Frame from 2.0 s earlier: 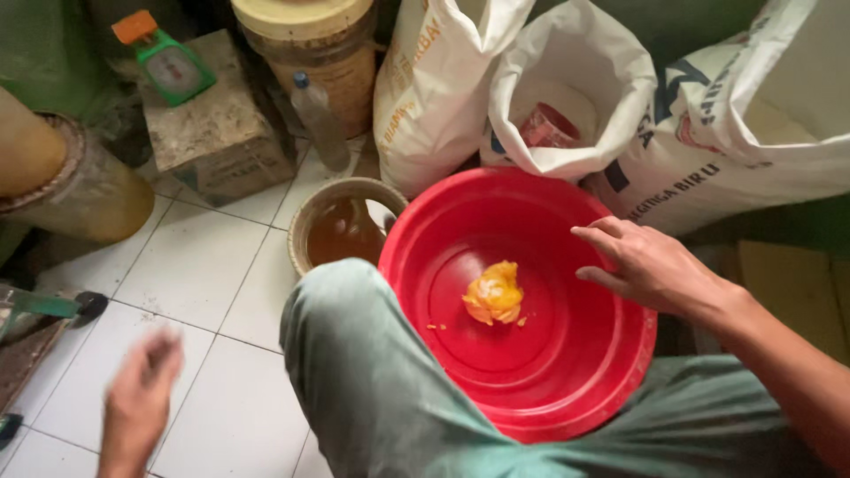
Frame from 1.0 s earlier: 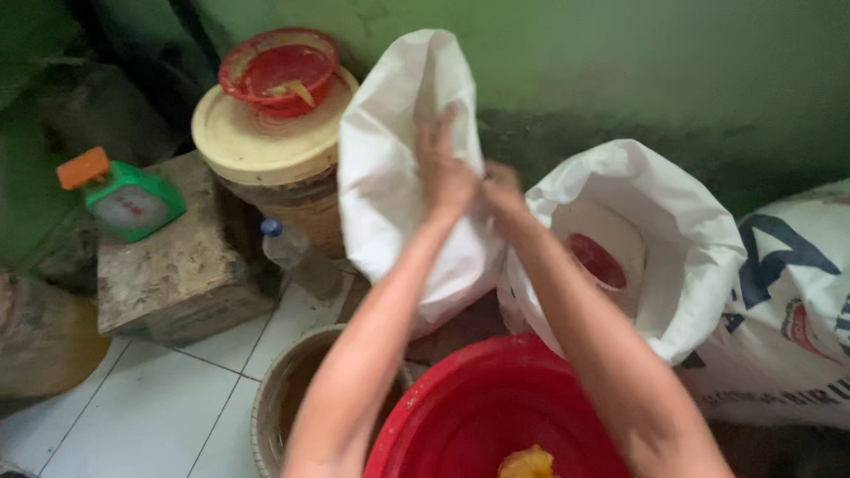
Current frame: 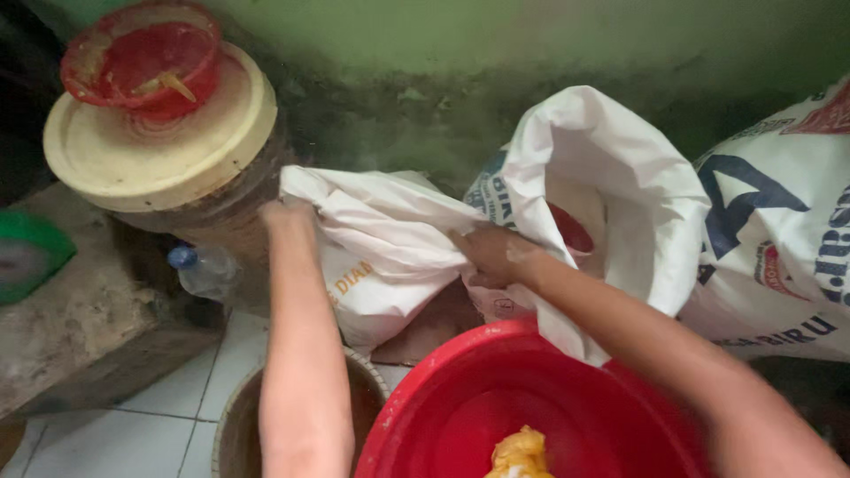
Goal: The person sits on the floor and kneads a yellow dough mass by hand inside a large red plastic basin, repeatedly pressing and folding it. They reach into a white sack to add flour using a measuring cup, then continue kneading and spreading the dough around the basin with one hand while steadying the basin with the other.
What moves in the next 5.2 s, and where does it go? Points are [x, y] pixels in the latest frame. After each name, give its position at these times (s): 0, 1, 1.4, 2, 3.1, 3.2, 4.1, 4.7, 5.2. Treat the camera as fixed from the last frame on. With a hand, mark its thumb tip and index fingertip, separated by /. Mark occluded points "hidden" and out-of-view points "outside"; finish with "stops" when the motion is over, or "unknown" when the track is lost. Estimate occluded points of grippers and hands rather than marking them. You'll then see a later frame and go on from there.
white sack with orange lettering: [382, 252] [379, 247] [384, 246] [407, 235] [429, 226] [424, 222] [418, 217] [389, 224] [389, 224]
small white flour sack with blue print: [595, 219] [595, 219] [595, 219] [595, 219] [595, 219] [595, 219] [595, 219] [602, 210] [530, 209]
left hand: [303, 160]/[304, 153] [316, 265]/[318, 258] [309, 241]/[330, 226] [355, 225]/[330, 204] [326, 240]/[356, 217] [341, 234]/[325, 230] [424, 329]/[425, 289] [563, 249]/[499, 235] [430, 221]/[420, 222]
right hand: [459, 284]/[433, 229] [407, 185]/[411, 115] [410, 183]/[421, 154] [441, 284]/[418, 248] [493, 120]/[498, 132] [488, 135]/[501, 141] [695, 299]/[688, 274] [631, 257]/[680, 238] [618, 187]/[672, 156]

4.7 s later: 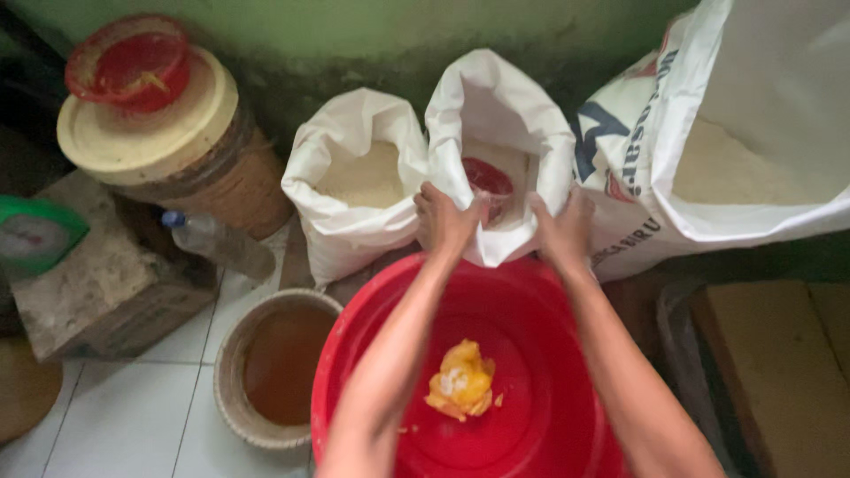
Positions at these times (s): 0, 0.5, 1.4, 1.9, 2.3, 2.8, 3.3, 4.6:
large red plastic basin: [478, 385] [478, 385] [478, 385] [478, 385] [478, 385] [478, 385] [489, 401] [503, 413]
small white flour sack with blue print: [498, 159] [447, 160] [463, 171] [458, 177] [463, 160] [457, 168] [444, 224] [444, 224]
left hand: [481, 196]/[432, 190] [374, 183]/[371, 187] [406, 187]/[379, 163] [350, 175]/[372, 162] [396, 208]/[416, 193] [383, 170]/[404, 165] [386, 287]/[378, 273] [395, 325]/[372, 307]
right hand: [529, 196]/[567, 179] [522, 143]/[561, 114] [521, 136]/[567, 141] [562, 141]/[541, 130] [533, 91]/[517, 92] [519, 180]/[520, 176] [488, 313]/[497, 291] [473, 398]/[468, 376]

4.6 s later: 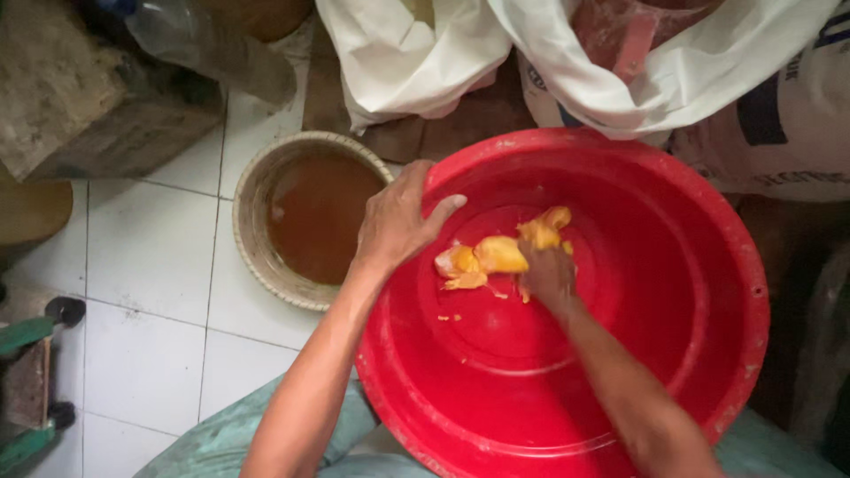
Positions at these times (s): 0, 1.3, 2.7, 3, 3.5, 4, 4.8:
large red plastic basin: [560, 308] [565, 312] [557, 319] [556, 328] [560, 320] [557, 326] [555, 310]
yellow dough: [502, 255] [500, 252] [520, 261] [501, 268] [507, 261] [527, 246] [510, 250]
left hand: [460, 200]/[431, 167] [458, 198]/[432, 165] [448, 177]/[438, 162] [451, 179]/[438, 159] [458, 188]/[438, 160] [461, 194]/[437, 155] [443, 185]/[441, 168]
right hand: [520, 273]/[520, 248] [512, 251]/[511, 217] [427, 251]/[452, 213] [485, 322]/[491, 289] [495, 228]/[512, 190] [452, 246]/[468, 207] [550, 191]/[540, 197]

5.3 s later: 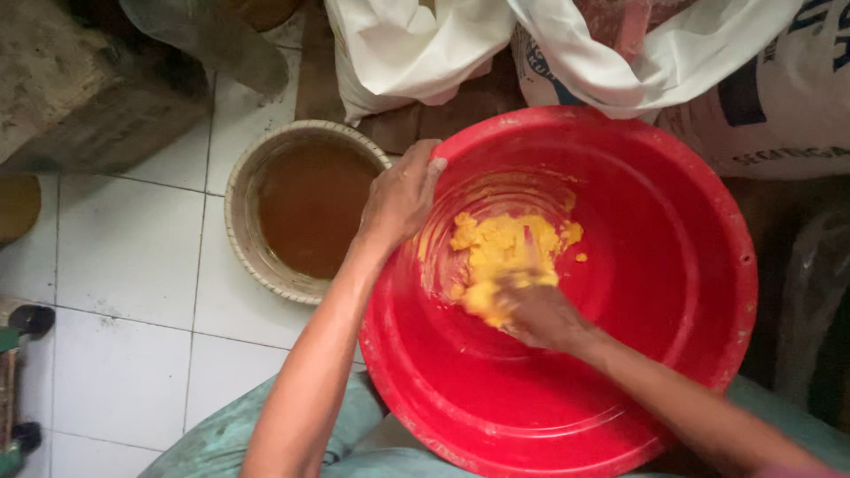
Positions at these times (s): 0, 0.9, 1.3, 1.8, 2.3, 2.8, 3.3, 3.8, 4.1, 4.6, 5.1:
yellow dough: [507, 256] [511, 248] [503, 247] [514, 255] [512, 266] [519, 247] [500, 261] [515, 246] [503, 244] [509, 266] [522, 274]
right hand: [517, 323]/[503, 313] [455, 227]/[482, 195] [563, 197]/[559, 189] [466, 344]/[455, 331] [493, 217]/[497, 195] [443, 219]/[465, 185] [491, 213]/[502, 204] [424, 228]/[446, 202] [564, 232]/[576, 225] [443, 353]/[449, 348] [497, 217]/[507, 206]

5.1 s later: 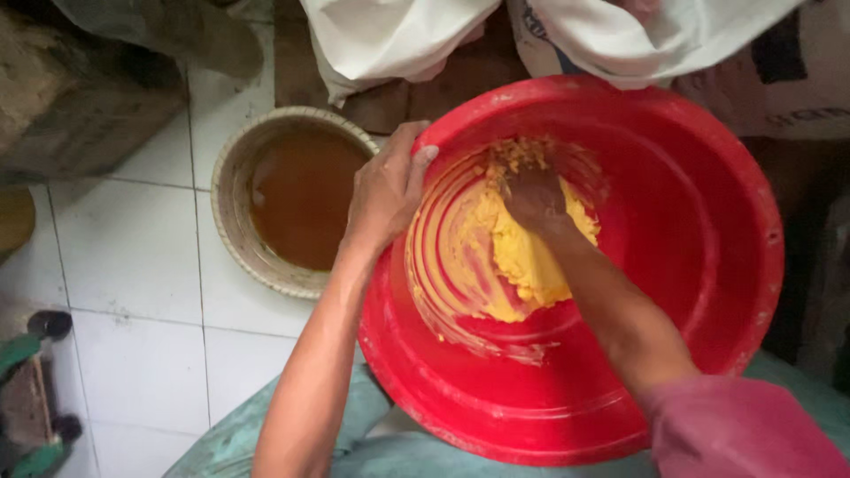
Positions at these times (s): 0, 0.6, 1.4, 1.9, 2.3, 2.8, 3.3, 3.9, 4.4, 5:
yellow dough: [529, 246] [533, 234] [506, 235] [522, 220] [522, 219] [499, 245] [511, 257] [535, 242] [508, 237] [515, 237]
right hand: [500, 188]/[511, 174] [433, 225]/[448, 177] [502, 245]/[515, 205] [465, 257]/[483, 214] [553, 247]/[584, 232] [428, 208]/[432, 190] [533, 281]/[534, 277] [458, 265]/[462, 226] [505, 279]/[510, 253] [486, 275]/[495, 235]

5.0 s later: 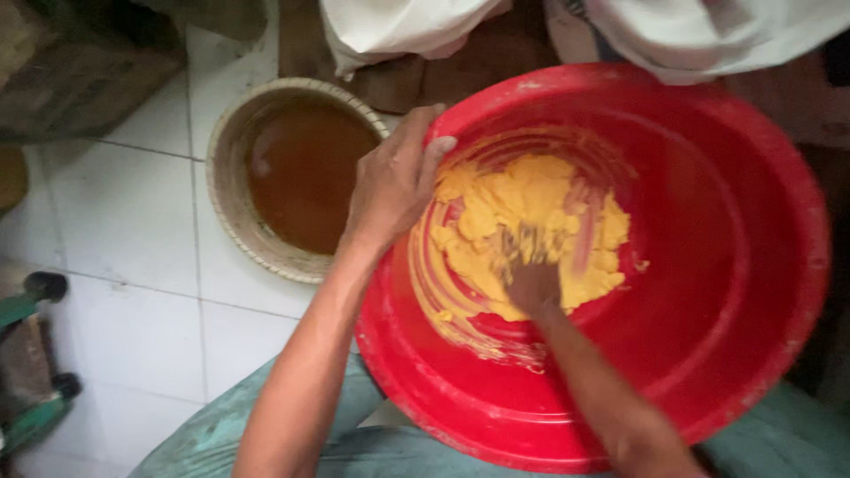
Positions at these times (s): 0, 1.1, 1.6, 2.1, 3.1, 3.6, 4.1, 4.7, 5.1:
yellow dough: [526, 228] [514, 212] [524, 247] [535, 243] [521, 234] [525, 232] [532, 217] [539, 220] [525, 214]
right hand: [492, 266]/[505, 225] [606, 243]/[646, 241] [429, 299]/[439, 294] [519, 205]/[521, 159] [539, 255]/[543, 215] [500, 248]/[519, 211] [460, 259]/[486, 212] [434, 234]/[451, 218] [602, 214]/[618, 191]

